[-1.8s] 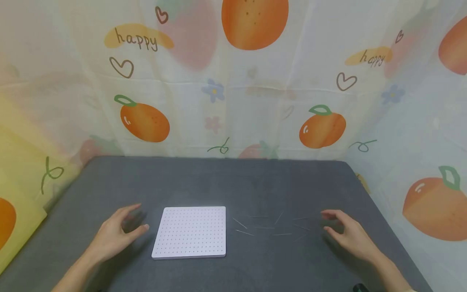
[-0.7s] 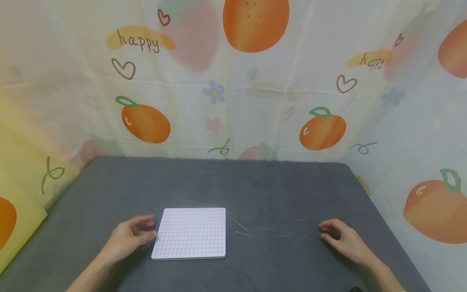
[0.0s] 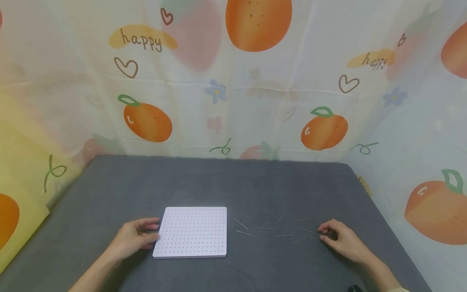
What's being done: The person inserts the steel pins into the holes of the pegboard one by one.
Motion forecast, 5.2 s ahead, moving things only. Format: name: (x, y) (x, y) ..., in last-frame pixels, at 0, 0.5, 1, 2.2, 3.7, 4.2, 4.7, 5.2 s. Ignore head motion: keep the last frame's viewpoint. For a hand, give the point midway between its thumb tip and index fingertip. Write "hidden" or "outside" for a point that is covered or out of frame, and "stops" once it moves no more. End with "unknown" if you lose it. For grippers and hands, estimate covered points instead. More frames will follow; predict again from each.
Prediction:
thin steel pin: (322, 234) (322, 234) (316, 237) (318, 229) (278, 219) (257, 216) (236, 214) (221, 214)
right hand: (313, 233) (313, 236) (313, 236) (313, 226) (275, 215) (255, 211) (234, 210) (219, 210)

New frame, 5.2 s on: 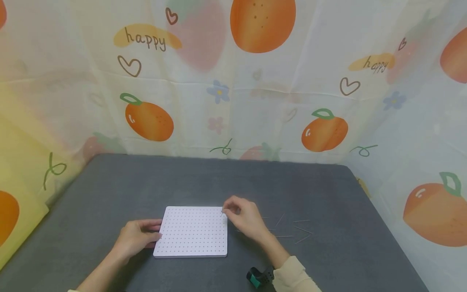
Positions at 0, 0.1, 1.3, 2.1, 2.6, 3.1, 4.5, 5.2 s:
thin steel pin: (223, 214) (220, 214) (195, 214) (191, 213) stops
right hand: (220, 210) (217, 209) (193, 210) (189, 208) (187, 209) (187, 210) (220, 209) (234, 221)

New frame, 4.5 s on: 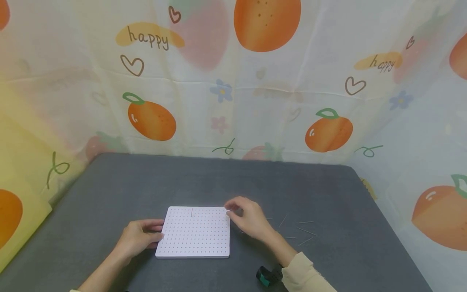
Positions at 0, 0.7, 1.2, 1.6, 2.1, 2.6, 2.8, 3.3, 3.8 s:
right hand: (223, 210) (237, 222) (242, 229) (243, 232) (243, 233) (244, 234) (244, 234) (244, 234) (244, 230)

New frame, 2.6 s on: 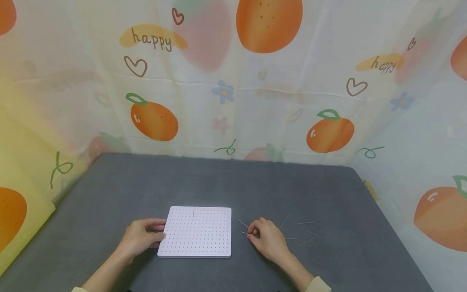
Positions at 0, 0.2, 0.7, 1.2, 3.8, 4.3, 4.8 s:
thin steel pin: (247, 234) (246, 235) (245, 236) (247, 234) (206, 218) (199, 219) (193, 220)
right hand: (245, 234) (245, 234) (246, 234) (245, 230) (204, 212) (197, 213) (191, 215)

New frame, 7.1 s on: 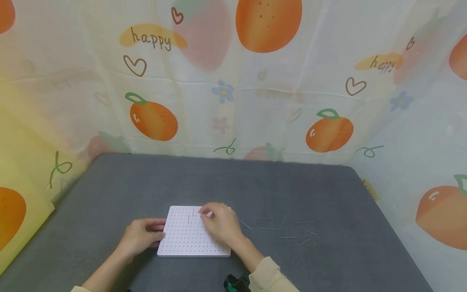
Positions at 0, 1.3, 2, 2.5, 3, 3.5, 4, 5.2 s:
thin steel pin: (245, 225) (245, 225) (245, 225) (241, 220) (240, 223) (239, 223) (241, 222) (224, 214)
right hand: (198, 213) (234, 213) (239, 220) (238, 221) (238, 222) (239, 222) (240, 217) (220, 206)

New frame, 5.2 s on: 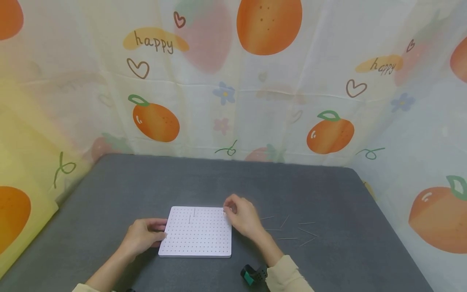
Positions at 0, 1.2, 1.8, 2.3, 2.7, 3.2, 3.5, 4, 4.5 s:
thin steel pin: (224, 214) (206, 211) (203, 210) stops
right hand: (221, 206) (205, 205) (201, 205) (200, 206) (200, 207) (202, 207) (206, 205) (216, 206) (229, 209)

